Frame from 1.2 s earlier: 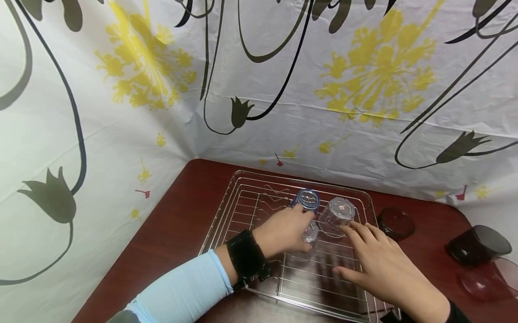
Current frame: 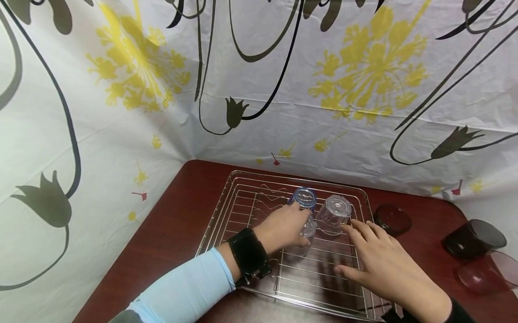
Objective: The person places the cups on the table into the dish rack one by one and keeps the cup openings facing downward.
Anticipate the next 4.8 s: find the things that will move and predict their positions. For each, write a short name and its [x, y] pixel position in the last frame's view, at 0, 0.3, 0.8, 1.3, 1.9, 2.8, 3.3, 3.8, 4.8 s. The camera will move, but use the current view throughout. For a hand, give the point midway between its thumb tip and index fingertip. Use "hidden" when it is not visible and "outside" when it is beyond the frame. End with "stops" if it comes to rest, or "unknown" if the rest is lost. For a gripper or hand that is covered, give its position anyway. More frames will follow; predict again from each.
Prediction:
left hand: [313, 230] [313, 230] [313, 224] [307, 225] [295, 235] [292, 242] [292, 247] stops
right hand: [341, 248] [341, 249] [339, 247] [339, 246] [337, 243] [347, 235] [363, 225] [384, 219] [387, 213]

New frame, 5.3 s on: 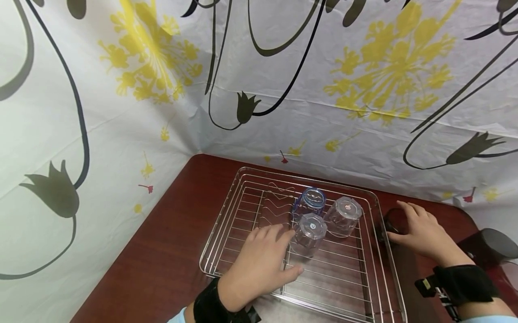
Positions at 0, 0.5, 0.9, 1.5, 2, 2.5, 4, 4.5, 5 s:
smoky gray glass tumbler: [394, 224] [394, 224] [392, 223] [400, 227] [416, 232] [428, 234] [365, 238] [337, 254] [326, 252]
right hand: [396, 218] [391, 218] [390, 218] [397, 222] [412, 222] [419, 218] [365, 223] [346, 233] [330, 241]

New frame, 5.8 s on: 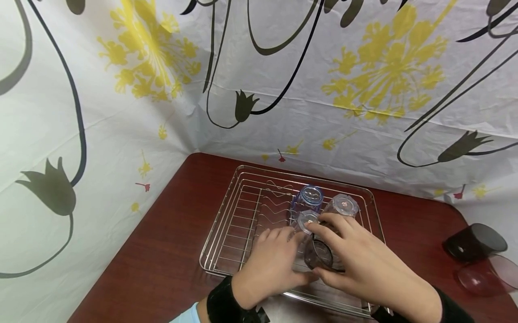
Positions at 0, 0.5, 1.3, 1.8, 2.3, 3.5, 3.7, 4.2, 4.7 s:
smoky gray glass tumbler: [323, 253] [318, 254] [318, 251] [319, 245] [320, 237] [315, 241] [316, 244] [323, 243] [336, 245]
left hand: [315, 256] [315, 256] [308, 255] [306, 248] [306, 239] [328, 244] [332, 247] [341, 245] [353, 248]
right hand: [314, 249] [309, 252] [316, 251] [322, 247] [327, 241] [324, 243] [326, 246] [337, 247] [364, 248]

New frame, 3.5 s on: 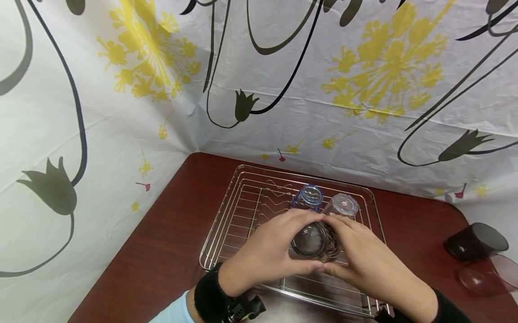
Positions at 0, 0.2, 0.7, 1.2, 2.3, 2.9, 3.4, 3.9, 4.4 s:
smoky gray glass tumbler: [314, 240] [315, 243] [322, 242] [336, 244] [357, 242] [356, 239] [356, 239] [353, 238] [352, 237]
left hand: [327, 243] [331, 246] [341, 244] [352, 247] [368, 246] [367, 243] [364, 241] stops
right hand: [324, 242] [325, 245] [337, 246] [364, 247] [356, 237] [364, 235] [370, 236] [370, 237] [370, 240]

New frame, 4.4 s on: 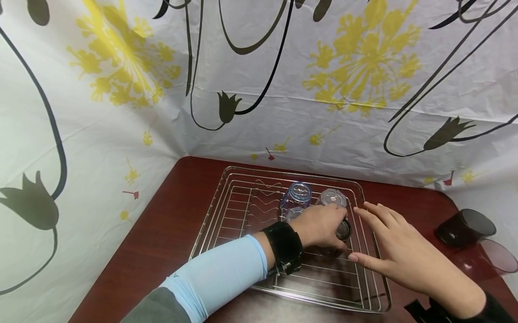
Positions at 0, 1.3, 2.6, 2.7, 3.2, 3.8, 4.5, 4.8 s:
smoky gray glass tumbler: [340, 232] [332, 232] [328, 236] stops
left hand: [349, 235] [339, 231] [293, 219] [291, 219] [282, 221] [280, 226] [278, 227] [277, 229]
right hand: [355, 234] [352, 231] [346, 234] [346, 234] [350, 232] [362, 228] [387, 225] [397, 225]

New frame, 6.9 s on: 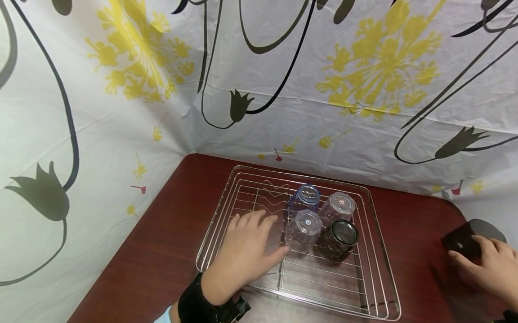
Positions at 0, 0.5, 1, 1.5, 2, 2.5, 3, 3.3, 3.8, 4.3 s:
translucent pink cup: [470, 275] [470, 275] [470, 275] [480, 271] [489, 270] [487, 261] [462, 248] [445, 240] [419, 239] [389, 237]
right hand: [472, 243] [478, 250] [482, 251] [487, 246] [500, 254] [491, 249] [463, 230] [443, 224] [416, 228] [383, 229]

